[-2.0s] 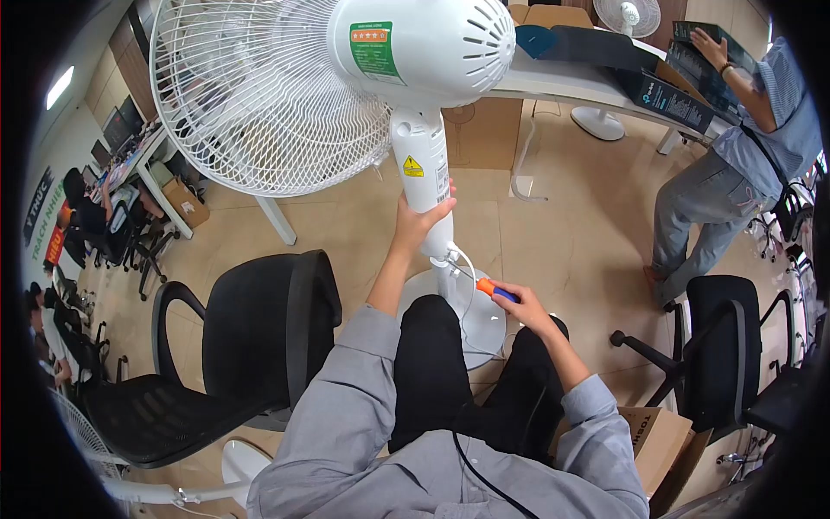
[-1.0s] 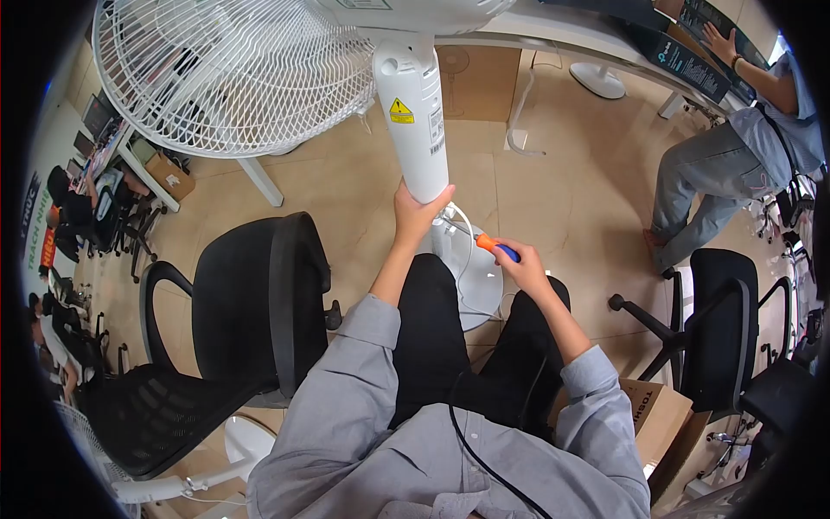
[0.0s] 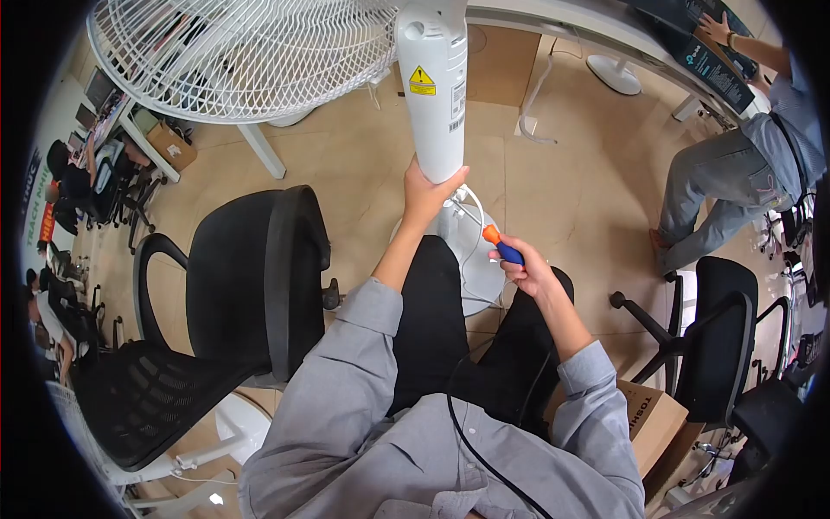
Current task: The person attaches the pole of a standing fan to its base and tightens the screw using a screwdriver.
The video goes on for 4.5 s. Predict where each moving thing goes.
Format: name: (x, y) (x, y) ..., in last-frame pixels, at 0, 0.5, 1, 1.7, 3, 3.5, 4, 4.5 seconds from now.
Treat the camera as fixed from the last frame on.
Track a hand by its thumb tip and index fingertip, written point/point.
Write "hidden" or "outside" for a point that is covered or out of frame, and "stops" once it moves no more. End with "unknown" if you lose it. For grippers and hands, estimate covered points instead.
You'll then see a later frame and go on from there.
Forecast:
right hand: (504, 236)/(490, 237) (497, 248)/(498, 227) (508, 239)/(499, 240) (499, 245)/(497, 226) (502, 242)/(493, 223) (499, 229)/(493, 231) (493, 237)/(498, 221) (490, 246)/(498, 243)

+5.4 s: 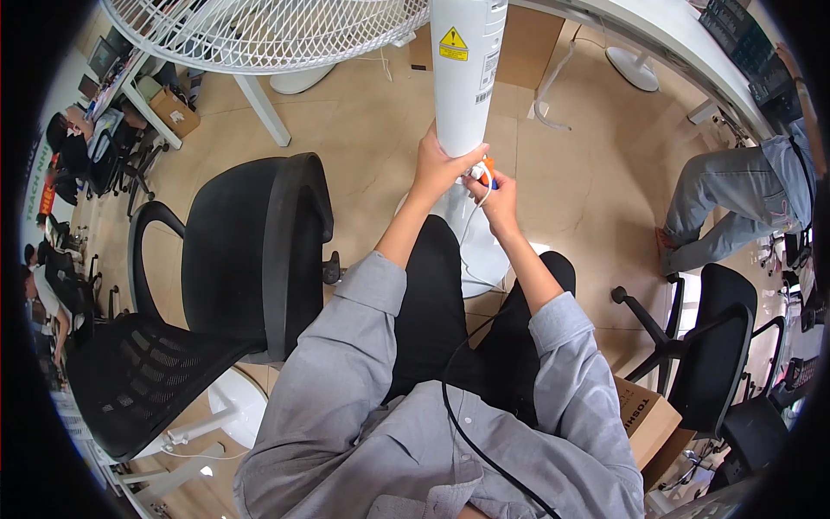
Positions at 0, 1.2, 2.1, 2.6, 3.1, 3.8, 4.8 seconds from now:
screwdriver with orange and blue handle: (488, 173) (488, 168) (505, 220) stops
right hand: (466, 179)/(469, 179) (464, 180)/(468, 179) (517, 224)/(507, 213) (516, 223)/(507, 211) (515, 226)/(515, 214) (505, 228)/(508, 212) (513, 225)/(506, 213)

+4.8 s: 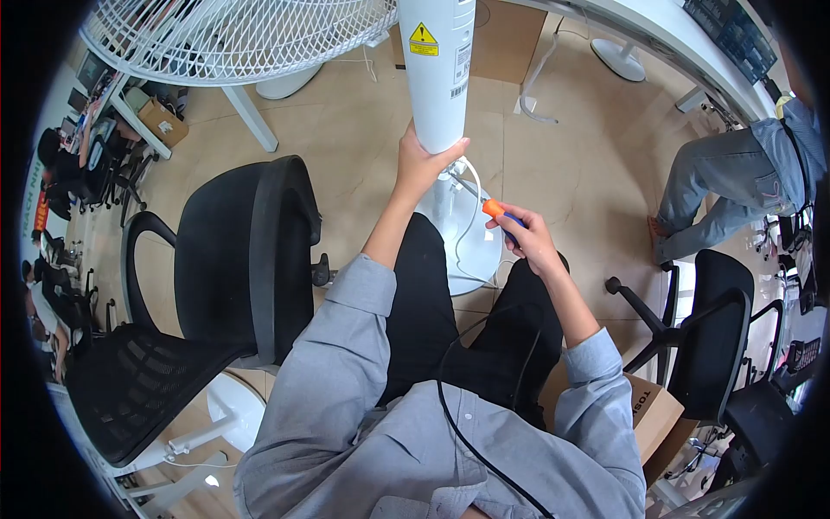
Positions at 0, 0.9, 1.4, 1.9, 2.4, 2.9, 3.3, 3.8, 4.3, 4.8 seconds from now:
right hand: (499, 218)/(491, 206) (497, 221)/(494, 198) (497, 214)/(493, 201) (487, 218)/(494, 207) (492, 210)/(481, 209) (489, 212)/(490, 195) (495, 215)/(491, 191) (491, 211)/(486, 217) (502, 201)/(486, 215) (495, 201)/(495, 222)

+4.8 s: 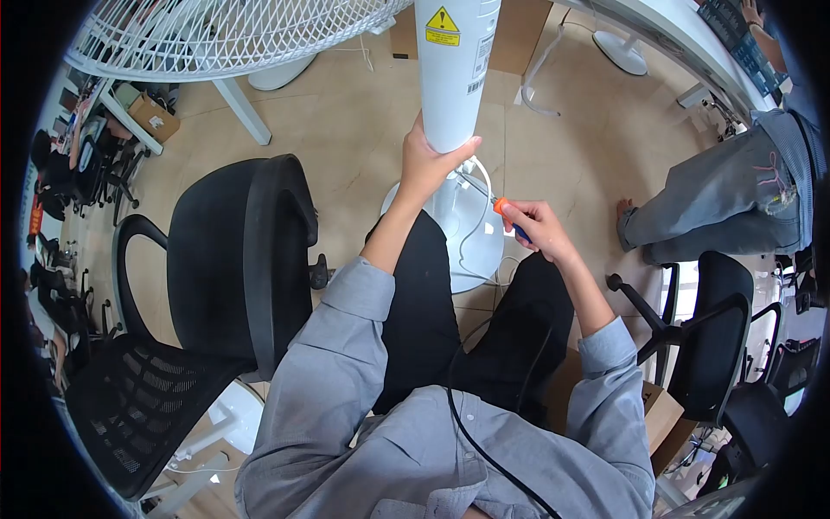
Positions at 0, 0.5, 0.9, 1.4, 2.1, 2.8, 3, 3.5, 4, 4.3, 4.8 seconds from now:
right hand: (504, 204)/(503, 226) (509, 203)/(489, 218) (505, 202)/(498, 218) (502, 213)/(508, 192) (502, 214)/(497, 205) (504, 212)/(506, 189) (505, 215)/(505, 192) (505, 209)/(499, 206) (498, 219)/(504, 202) (506, 219)/(507, 199) (506, 209)/(495, 212)

